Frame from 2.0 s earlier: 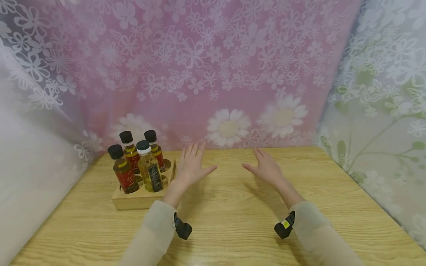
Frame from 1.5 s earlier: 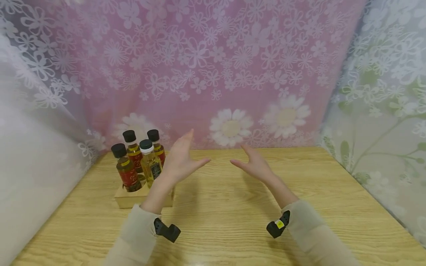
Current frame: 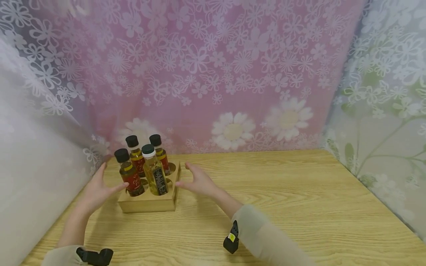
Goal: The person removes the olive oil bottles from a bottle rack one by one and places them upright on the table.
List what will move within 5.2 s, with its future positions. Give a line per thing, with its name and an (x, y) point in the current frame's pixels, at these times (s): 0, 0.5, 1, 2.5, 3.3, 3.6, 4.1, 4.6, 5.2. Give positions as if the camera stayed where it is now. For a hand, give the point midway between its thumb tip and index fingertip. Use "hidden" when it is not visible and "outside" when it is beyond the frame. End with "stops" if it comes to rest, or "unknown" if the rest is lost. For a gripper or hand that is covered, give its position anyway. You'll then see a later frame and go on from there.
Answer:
wooden four-hole bottle rack: (150, 191) (150, 191) (150, 191) (151, 191) (160, 193) (166, 192) (184, 191) (199, 190) (208, 188)
square oil bottle with black label: (154, 172) (154, 172) (154, 172) (156, 173) (166, 174) (173, 174) (191, 173) (207, 172) (217, 171)
round oil bottle with red label: (161, 156) (161, 156) (161, 156) (163, 157) (172, 157) (178, 157) (196, 154) (207, 142) (210, 142)
round oil bottle with red label: (130, 174) (130, 174) (130, 174) (132, 175) (141, 176) (148, 176) (166, 174) (182, 173) (191, 172)
round oil bottle with red label: (137, 157) (137, 157) (137, 157) (140, 158) (148, 159) (154, 158) (171, 157) (186, 155) (195, 154)
left hand: (122, 171) (132, 184) (141, 188) (144, 190) (152, 190) (157, 189) (173, 188) (187, 188) (195, 186)
right hand: (185, 172) (177, 182) (175, 185) (177, 188) (186, 188) (193, 187) (210, 186) (225, 186) (235, 186)

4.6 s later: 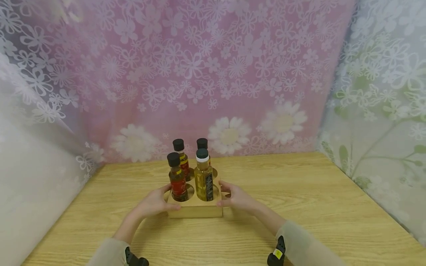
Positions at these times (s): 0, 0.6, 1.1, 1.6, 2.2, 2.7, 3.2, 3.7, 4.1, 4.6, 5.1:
wooden four-hole bottle rack: (196, 195) (205, 193) stops
square oil bottle with black label: (204, 177) (214, 176) (214, 176) (214, 176) (214, 176) (224, 162) (246, 150) (267, 153) (276, 157) stops
round oil bottle with red label: (204, 147) (212, 160) stops
round oil bottle with red label: (178, 179) (187, 177) stops
round oil bottle with red label: (182, 160) (192, 159) stops
left hand: (183, 193) (192, 192) stops
right hand: (222, 190) (232, 190) (232, 180) (221, 172) (217, 172) (228, 154) (250, 143) (271, 145) (281, 148) (284, 147) (285, 149)

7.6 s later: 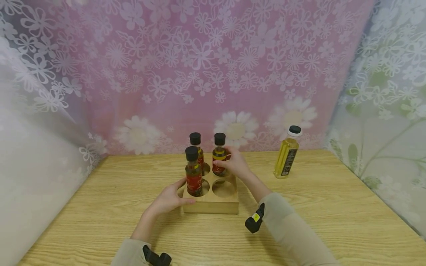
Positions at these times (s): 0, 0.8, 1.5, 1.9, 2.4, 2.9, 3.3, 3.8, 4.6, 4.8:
round oil bottle with red label: (219, 156) (225, 150) (250, 146) (267, 151) (283, 160) (294, 167) (299, 171) (302, 174) stops
right hand: (222, 154) (227, 145) (252, 140) (269, 145) (285, 152) (297, 161) (302, 165) (303, 167) (307, 168) (311, 171)

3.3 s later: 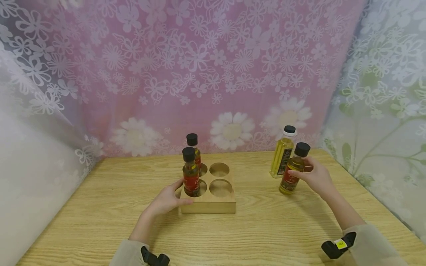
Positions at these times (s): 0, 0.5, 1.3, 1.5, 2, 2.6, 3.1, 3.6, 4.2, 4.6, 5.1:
right hand: (297, 164) (299, 166) (302, 166) (306, 170) (306, 170) (277, 168) (254, 165) (231, 164) (206, 166) (197, 168) (194, 170)

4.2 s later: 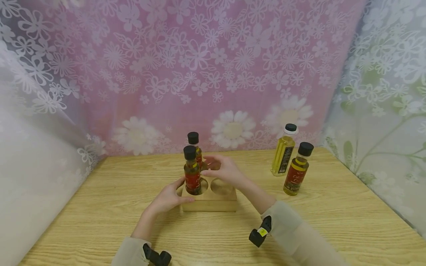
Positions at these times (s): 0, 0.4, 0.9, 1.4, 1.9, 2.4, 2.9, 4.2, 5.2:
round oil bottle with red label: (192, 171) (192, 171) (193, 171) (196, 172) (200, 163) (219, 152) (245, 145) (256, 154) (255, 153)
right hand: (207, 164) (198, 166) (195, 168) (198, 169) (204, 159) (222, 147) (248, 140) (259, 147) (259, 153)

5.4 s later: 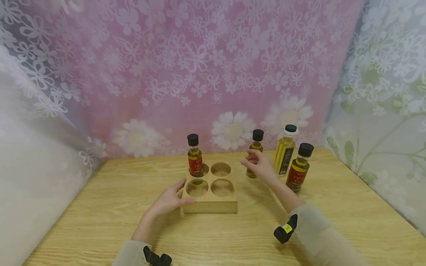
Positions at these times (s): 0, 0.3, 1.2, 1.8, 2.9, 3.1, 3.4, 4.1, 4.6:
round oil bottle with red label: (195, 157) (195, 157) (195, 157) (193, 157) (200, 148) (205, 145) (220, 143) (246, 145) (260, 155)
right hand: (248, 156) (231, 154) (199, 153) (196, 153) (209, 140) (215, 137) (227, 135) (251, 138) (263, 147)

